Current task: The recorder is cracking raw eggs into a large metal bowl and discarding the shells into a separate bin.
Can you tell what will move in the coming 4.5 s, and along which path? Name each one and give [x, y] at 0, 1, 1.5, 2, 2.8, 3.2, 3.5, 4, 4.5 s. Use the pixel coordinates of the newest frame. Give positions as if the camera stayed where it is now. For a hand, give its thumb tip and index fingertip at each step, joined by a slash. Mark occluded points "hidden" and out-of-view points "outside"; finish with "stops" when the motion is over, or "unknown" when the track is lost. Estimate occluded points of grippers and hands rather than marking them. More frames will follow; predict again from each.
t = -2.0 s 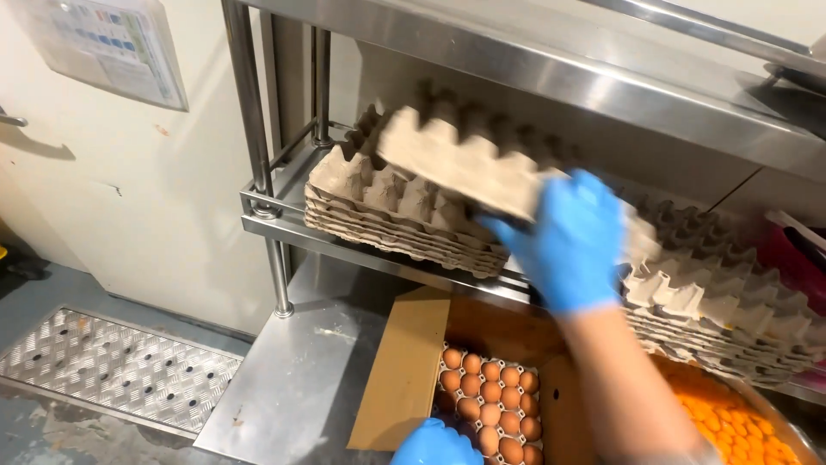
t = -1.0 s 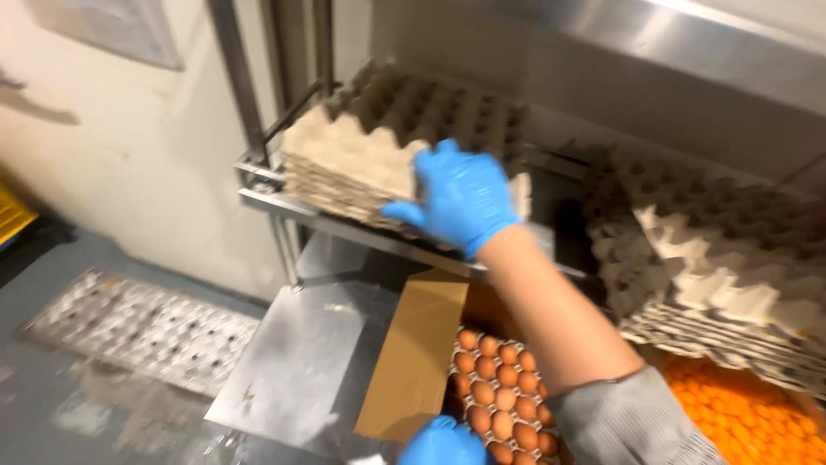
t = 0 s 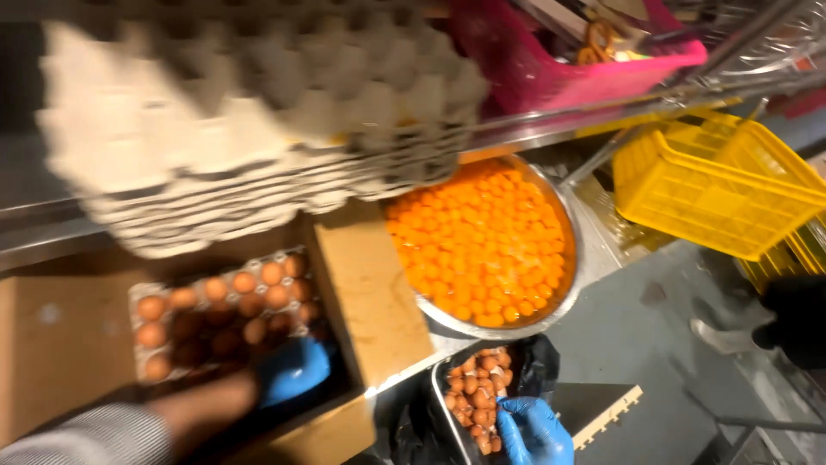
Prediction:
brown egg: hidden [583, 355] [623, 336] hidden hidden hidden hidden hidden hidden
brown egg: hidden hidden [362, 337] [508, 352] [606, 321] hidden hidden hidden hidden
brown egg: [308, 313] [308, 313] [308, 313] [308, 313] [352, 320] [491, 323] [559, 349] [583, 313] hidden
brown egg: [301, 289] [301, 289] [301, 289] [301, 289] [301, 289] [301, 289] [322, 296] [369, 312] [436, 334]
left hand: [322, 373]/[323, 381] [361, 316]/[360, 313] [367, 346]/[367, 327] [519, 368]/[511, 323] [362, 318]/[359, 305] [488, 340]/[482, 310] [386, 263]/[384, 253] [353, 296]/[345, 289] [443, 337]/[441, 328]
right hand: [500, 418]/[504, 408] [567, 353]/[584, 341] [601, 328]/[613, 327] [503, 360]/[520, 323] [583, 312]/[598, 308] [510, 352]/[532, 307] [549, 341]/[563, 327] [566, 314]/[580, 309] [532, 371]/[561, 328]

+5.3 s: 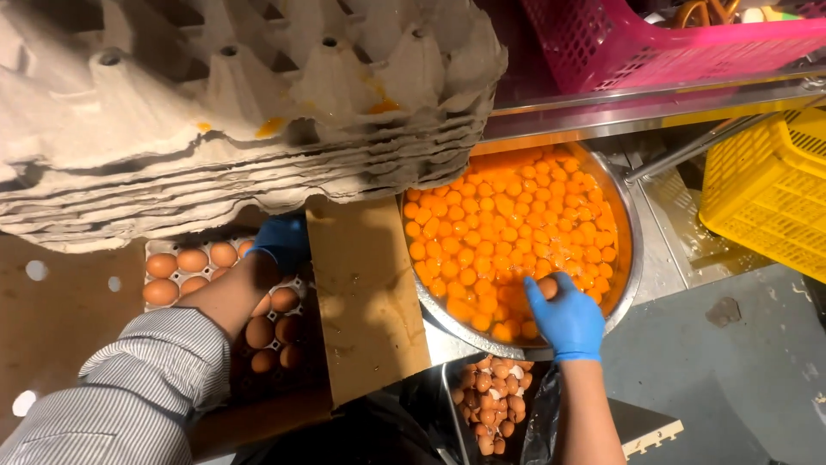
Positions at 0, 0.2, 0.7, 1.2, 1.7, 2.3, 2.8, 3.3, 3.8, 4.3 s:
brown egg: [547, 287] [619, 328] hidden hidden hidden hidden hidden hidden hidden hidden
brown egg: [374, 310] [394, 323] [444, 357] [558, 326] [627, 361] hidden hidden hidden hidden hidden
brown egg: [292, 357] [292, 357] [292, 357] [290, 348] [398, 343] [544, 335] [548, 302] [616, 389] hidden hidden
brown egg: [288, 328] [288, 328] [288, 328] hidden hidden hidden hidden [274, 298] [525, 324] [565, 301]
left hand: [309, 236]/[309, 228] [292, 248]/[297, 237] [442, 382]/[443, 315] [271, 317]/[285, 298] [279, 319]/[293, 323] [390, 341]/[389, 288] [285, 304]/[286, 311] [283, 312]/[280, 313] [440, 326]/[440, 286] [294, 289]/[289, 289]
right hand: [532, 286]/[553, 284] [591, 311]/[612, 307] [444, 381]/[477, 330] [540, 316]/[565, 308] [598, 340]/[617, 333] [515, 329]/[538, 312] [532, 294]/[542, 291] [626, 385]/[630, 374] [496, 333]/[514, 305] [550, 298]/[572, 288]

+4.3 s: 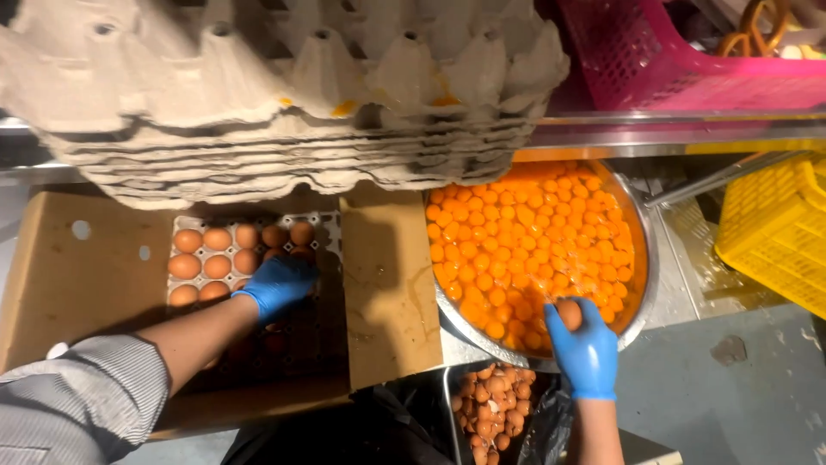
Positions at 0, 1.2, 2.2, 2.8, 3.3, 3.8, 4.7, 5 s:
brown egg: hidden hidden [533, 336] [572, 300] hidden hidden hidden hidden
brown egg: [301, 234] [301, 234] [301, 234] [347, 276] [395, 319] [543, 341] hidden hidden
brown egg: [274, 342] [274, 342] [274, 342] [274, 342] hidden hidden [320, 287] [479, 356]
left hand: [302, 285]/[297, 285] [309, 250]/[302, 249] [416, 319]/[423, 269] [302, 229]/[307, 222] [393, 355]/[398, 285] [291, 277]/[286, 273] [303, 309]/[316, 282] [460, 370]/[465, 315]
right hand: [553, 309]/[575, 302] [549, 319]/[574, 313] [503, 330]/[525, 311] [554, 302]/[573, 299] [507, 374]/[535, 328] [527, 334]/[547, 317] [563, 405]/[608, 377] [456, 365]/[493, 318]

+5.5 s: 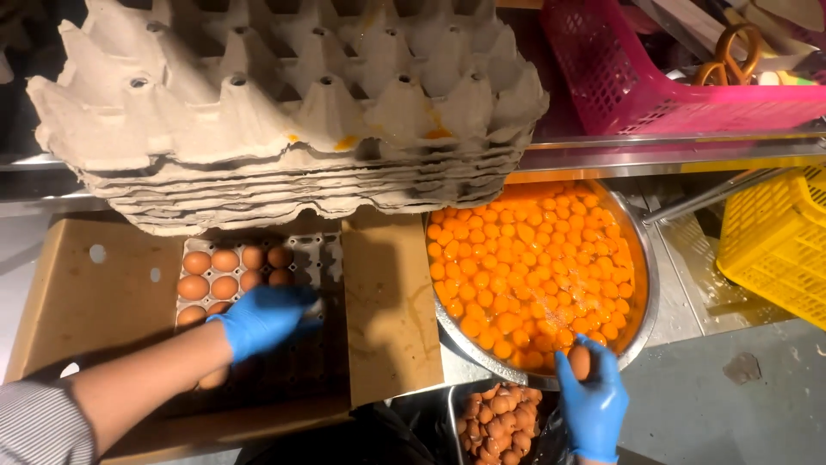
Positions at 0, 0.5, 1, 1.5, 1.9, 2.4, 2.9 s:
brown egg: [580, 362] [595, 331] hidden hidden hidden hidden hidden
brown egg: [332, 340] [397, 357] [485, 379] [583, 351] [622, 351] hidden hidden
brown egg: [290, 304] [290, 304] [290, 304] [275, 290] [269, 285] [514, 374] [592, 349]
left hand: [311, 308]/[308, 301] [261, 307]/[256, 304] [473, 412]/[469, 349] [293, 299]/[295, 293] [265, 297]/[263, 290] [492, 388]/[505, 364] [285, 259]/[280, 252]
right hand: [561, 354]/[583, 341] [571, 324]/[594, 317] [462, 382]/[488, 339] [560, 343]/[586, 332] [590, 340]/[615, 328] [483, 378]/[516, 332] [566, 339]/[591, 334]

